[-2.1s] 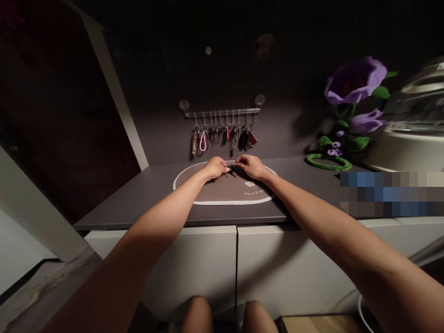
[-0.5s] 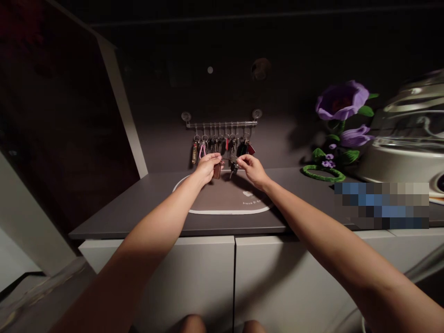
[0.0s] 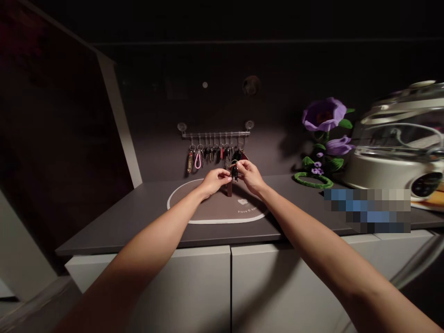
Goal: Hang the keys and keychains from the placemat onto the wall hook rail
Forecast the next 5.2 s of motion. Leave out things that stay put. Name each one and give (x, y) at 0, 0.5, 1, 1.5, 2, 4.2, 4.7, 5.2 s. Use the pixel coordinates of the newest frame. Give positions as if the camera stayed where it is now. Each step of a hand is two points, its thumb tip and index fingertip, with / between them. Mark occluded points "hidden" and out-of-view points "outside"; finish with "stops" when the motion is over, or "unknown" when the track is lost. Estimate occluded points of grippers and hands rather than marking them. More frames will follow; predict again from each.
key bunch with brown leather fob: (232, 177) (249, 167) (252, 155) (251, 157) (250, 155) hidden hidden hidden
keychain with pink loop strap: (198, 160) (198, 160) (198, 160) (198, 160) (198, 160) (207, 157) (209, 146) (204, 132)
key with red tag: (221, 153) (221, 153) (221, 153) (221, 153) (221, 153) (222, 151) (222, 144) (217, 134)
bunch of keys with black fobs: (238, 154) (238, 154) (238, 154) (238, 154) (238, 154) hidden hidden (229, 136)
left hand: (232, 178)/(231, 175) (228, 180)/(229, 182) (228, 183)/(229, 187) (228, 185)/(229, 187) (228, 186)/(225, 170) (205, 143)/(213, 145) (203, 139)/(211, 139) (197, 127)/(208, 125)
right hand: (237, 163)/(237, 166) (251, 153)/(251, 157) (253, 136)/(254, 141) (251, 140)/(250, 143) unknown

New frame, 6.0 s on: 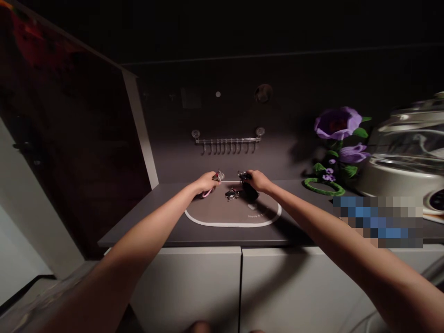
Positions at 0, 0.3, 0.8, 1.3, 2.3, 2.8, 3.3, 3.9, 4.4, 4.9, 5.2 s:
keychain with tan cylindrical charm: hidden hidden hidden hidden hidden (203, 202) (203, 202) (207, 197) (209, 191) (208, 191) (210, 184)
keychain with pink loop strap: (207, 191) (204, 195) (197, 202) stops
bunch of keys with black fobs: (248, 188) (241, 193) (229, 200) stops
left hand: (220, 184)/(220, 181) (206, 203)/(217, 192) (213, 178)/(209, 188) (193, 177)/(194, 201) (212, 182)/(214, 184) (214, 188)/(216, 190) (215, 189)/(217, 191) (214, 185)/(214, 186) (214, 179)/(212, 180) (213, 177)/(213, 178) (204, 174)/(208, 175)
right hand: (244, 179)/(245, 177) (247, 195)/(237, 187) (229, 183)/(228, 187) (248, 176)/(248, 200) (219, 185)/(219, 187) (219, 195)/(219, 195) (219, 189)/(218, 189) (218, 181)/(217, 182) (215, 178)/(216, 180) (215, 178)/(217, 178) (214, 169)/(217, 169)

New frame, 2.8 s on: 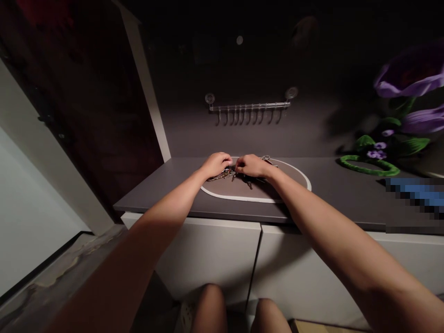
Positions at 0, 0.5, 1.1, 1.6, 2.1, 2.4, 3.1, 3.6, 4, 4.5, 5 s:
keychain with tan cylindrical charm: (219, 177) (219, 177) (224, 171) (226, 164) (225, 164) (228, 155) (216, 134) stops
left hand: (231, 162)/(233, 164) (233, 163)/(234, 165) (232, 157)/(232, 159) (232, 151)/(229, 152) (231, 147)/(231, 149) (220, 144)/(224, 147) (207, 143)/(211, 145) (207, 143)/(212, 145) (210, 144)/(214, 147) (222, 151)/(225, 152) (230, 167)/(229, 168)
right hand: (236, 170)/(236, 170) (237, 163)/(235, 164) (236, 153)/(235, 155) (233, 149)/(235, 152) (234, 148)/(236, 149) (234, 136)/(237, 138) (221, 117)/(222, 118) (222, 121)/(222, 122) (223, 125)/(225, 123) (228, 142)/(229, 140) (236, 165)/(233, 166)

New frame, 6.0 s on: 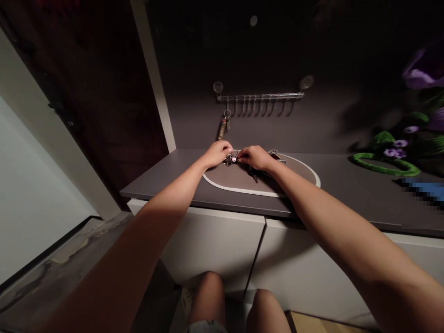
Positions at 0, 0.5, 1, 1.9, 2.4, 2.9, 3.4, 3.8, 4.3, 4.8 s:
keychain with pink loop strap: (231, 159) (225, 157) (228, 158) (230, 148) (232, 128) (230, 119) (231, 125) stops
left hand: (232, 149)/(232, 153) (231, 139)/(230, 142) (232, 140)/(232, 143) (234, 134)/(233, 137) (226, 138)/(228, 140) (224, 140)/(227, 142) (224, 142)/(227, 144) (225, 143)/(227, 146) (226, 145)/(228, 147) (231, 152)/(233, 153)
right hand: (239, 160)/(236, 159) (235, 148)/(235, 147) (237, 143)/(238, 145) (237, 134)/(240, 136) (240, 114)/(242, 117) (238, 110)/(236, 111) (238, 115)/(236, 114) (239, 120)/(237, 117) (237, 125)/(239, 122) (242, 144)/(240, 144)

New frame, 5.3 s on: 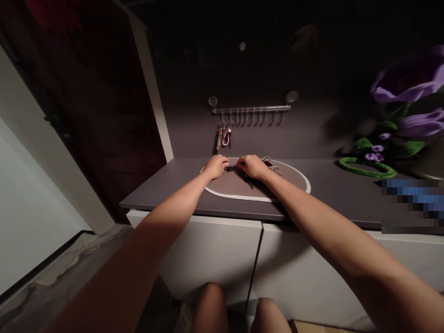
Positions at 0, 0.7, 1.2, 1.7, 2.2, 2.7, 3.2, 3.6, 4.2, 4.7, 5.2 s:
small black-headed key set: (230, 168) (228, 169) (231, 163) (232, 161) (233, 160) (235, 154) (237, 133) (237, 126) (236, 127) (236, 131) (237, 131)
left hand: (228, 163)/(230, 163) (227, 161)/(229, 164) (229, 156)/(231, 160) (229, 153)/(232, 156) (230, 152)/(232, 155) (228, 151)/(231, 153) (229, 154)/(232, 159) (230, 154)/(233, 158) (229, 154)/(232, 158) (230, 156)/(233, 160) (231, 158)/(233, 158)
right hand: (239, 165)/(236, 166) (238, 167)/(235, 167) (236, 163)/(234, 163) (236, 158)/(235, 158) (235, 155)/(236, 157) (238, 150)/(239, 152) (241, 129)/(242, 130) (241, 120)/(240, 121) (241, 122)/(239, 124) (241, 126)/(239, 127) (242, 128)/(242, 129)

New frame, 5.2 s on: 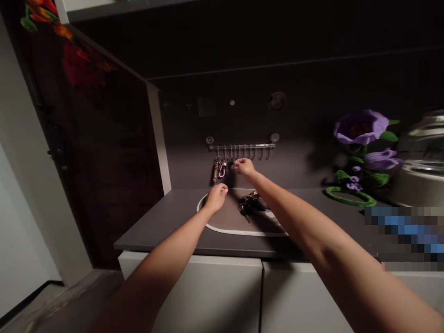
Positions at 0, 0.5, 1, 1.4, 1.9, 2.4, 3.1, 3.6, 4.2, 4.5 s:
small dark key set: hidden hidden hidden hidden (243, 196) (243, 195) (243, 193) (245, 189) (243, 167) hidden
left hand: (226, 190)/(228, 190) (237, 193)/(238, 192) (244, 197)/(243, 199) (243, 198)/(243, 199) (243, 192)/(241, 192) (243, 187)/(241, 188) (243, 186)/(241, 186) (242, 185)/(241, 185) (233, 184)/(233, 187) (231, 185)/(233, 188)
right hand: (235, 163)/(235, 163) (245, 179)/(244, 178) (249, 191)/(249, 193) (250, 192)/(249, 194) (248, 193)/(248, 195) (247, 193)/(245, 192) (244, 189)/(244, 189) (246, 186)/(246, 187) (242, 163)/(244, 165) unknown

